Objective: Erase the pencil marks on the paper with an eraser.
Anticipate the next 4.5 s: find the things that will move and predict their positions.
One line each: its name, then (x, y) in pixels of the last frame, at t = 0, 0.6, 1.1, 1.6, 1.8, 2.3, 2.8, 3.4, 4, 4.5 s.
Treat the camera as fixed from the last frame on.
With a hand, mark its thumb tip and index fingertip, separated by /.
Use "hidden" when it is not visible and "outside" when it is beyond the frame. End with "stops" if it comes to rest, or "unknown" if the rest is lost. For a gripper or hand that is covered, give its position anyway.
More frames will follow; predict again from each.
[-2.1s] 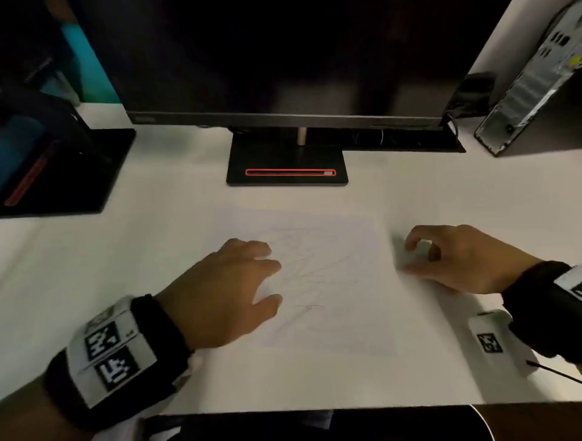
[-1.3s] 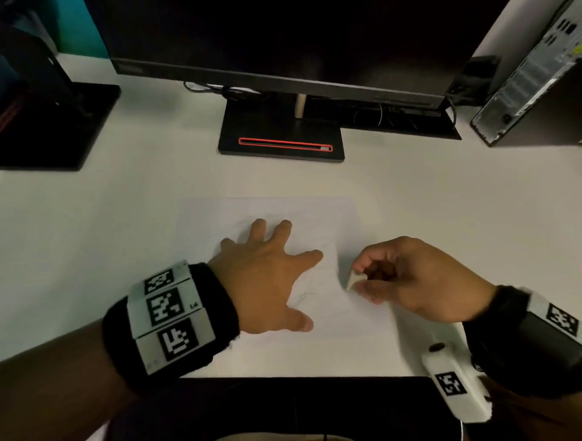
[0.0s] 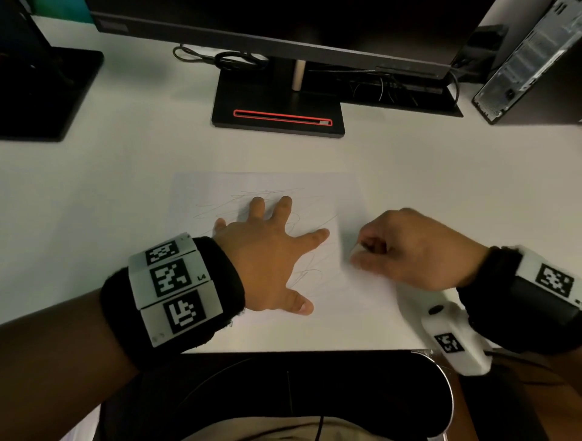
small white eraser: (356, 251) (354, 251) (366, 265) (361, 267) (354, 278) (346, 283) (337, 283) (343, 267) (347, 242) (339, 249)
right hand: (352, 254)/(381, 259) (350, 258)/(381, 261) (360, 270)/(395, 275) (354, 273)/(390, 279) (351, 280)/(383, 284) (341, 284)/(374, 289) (337, 282)/(369, 286) (340, 268)/(368, 277) (346, 245)/(374, 256) (341, 248)/(366, 261)

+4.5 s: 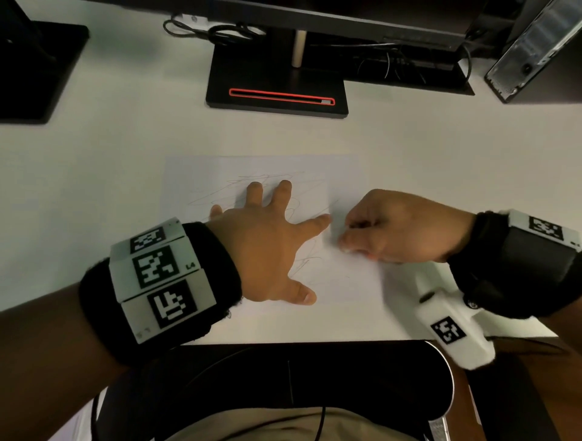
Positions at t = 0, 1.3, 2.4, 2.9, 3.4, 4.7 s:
small white eraser: (342, 236) (332, 221) (340, 188) (341, 188) (334, 188) (324, 184)
left hand: (315, 297)/(327, 213) (315, 295)/(295, 197) (282, 274)/(296, 187) stops
right hand: (344, 235)/(370, 249) (333, 216)/(357, 231) (341, 188)/(357, 206) (339, 190)/(357, 206) (335, 192)/(353, 207) (324, 185)/(343, 199)

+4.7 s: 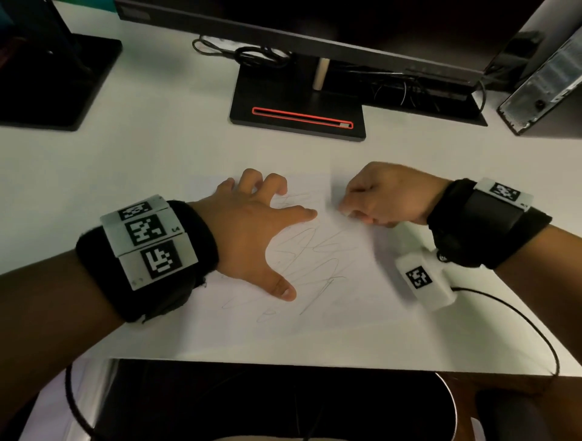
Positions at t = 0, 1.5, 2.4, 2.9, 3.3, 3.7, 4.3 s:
small white eraser: (341, 206) (323, 203) (312, 188) (323, 197) (333, 200) (323, 217) (337, 213)
left hand: (297, 296)/(314, 208) (298, 295)/(314, 210) (300, 294)/(323, 218) (300, 295)/(324, 220) (295, 298)/(297, 202) (296, 295)/(298, 198) (296, 294)/(299, 196)
right hand: (341, 207)/(359, 223) (325, 202)/(340, 214) (312, 189)/(328, 205) (323, 196)/(342, 209) (331, 200)/(351, 214) (324, 212)/(345, 226) (334, 214)/(356, 228)

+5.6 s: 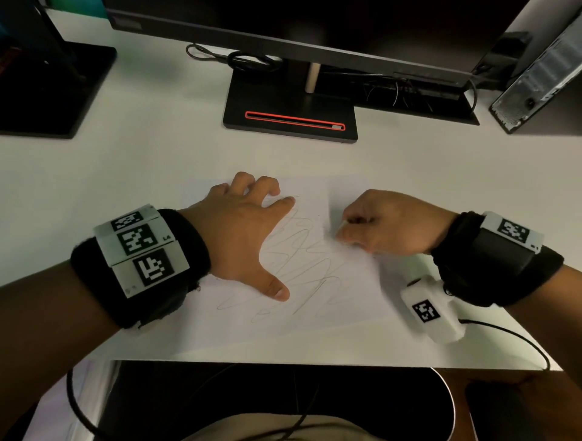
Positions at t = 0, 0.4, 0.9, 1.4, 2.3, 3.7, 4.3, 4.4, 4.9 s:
small white eraser: (341, 228) (332, 250) (342, 244) (353, 241) (338, 268) (355, 273) (362, 269) (352, 292) (354, 280)
left hand: (289, 296)/(292, 199) (289, 295)/(292, 199) (288, 295)/(291, 200) (289, 296)/(292, 199) (288, 295)/(291, 199) (289, 295)/(290, 200) (292, 291)/(310, 209) (292, 292)/(311, 211) (285, 310)/(307, 209)
right hand: (338, 232)/(366, 241) (331, 248)/(362, 251) (339, 246)/(369, 254) (349, 247)/(378, 255) (337, 266)/(371, 274) (352, 276)/(386, 282) (356, 274)/(387, 283) (350, 292)/(381, 297) (351, 285)/(383, 289)

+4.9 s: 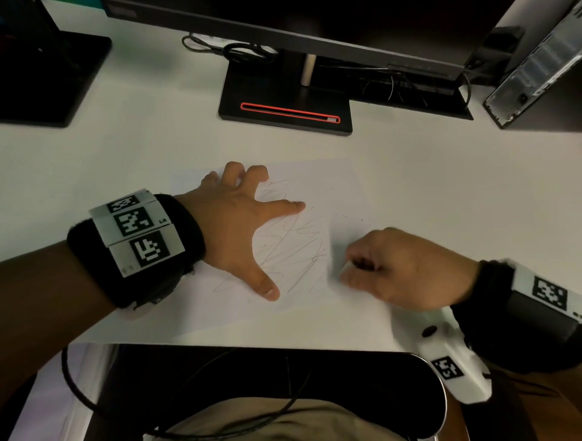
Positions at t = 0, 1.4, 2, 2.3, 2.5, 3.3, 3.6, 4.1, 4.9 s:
small white eraser: (346, 268) (325, 275) (315, 286) (316, 284) (327, 259) (323, 266) (326, 257) (327, 249) (322, 249)
right hand: (343, 273)/(374, 277) (324, 276)/(357, 279) (313, 288)/(346, 290) (314, 283)/(347, 287) (324, 262)/(354, 270) (320, 270)/(353, 279) (323, 261)/(355, 269) (326, 250)/(356, 262) (322, 249)/(353, 257)

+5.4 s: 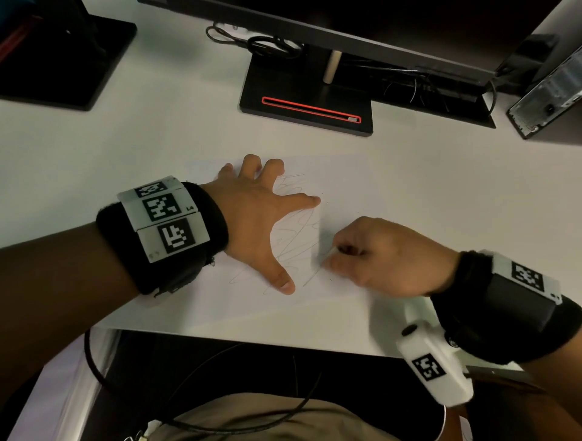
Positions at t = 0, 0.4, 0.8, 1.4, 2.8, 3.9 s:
small white eraser: (330, 256) (344, 230) (335, 247) (331, 249) (323, 235) (331, 211)
right hand: (329, 253)/(362, 263) (340, 233)/(370, 246) (332, 249)/(363, 260) (330, 248)/(360, 259) (325, 232)/(353, 244) (327, 213)/(352, 228)

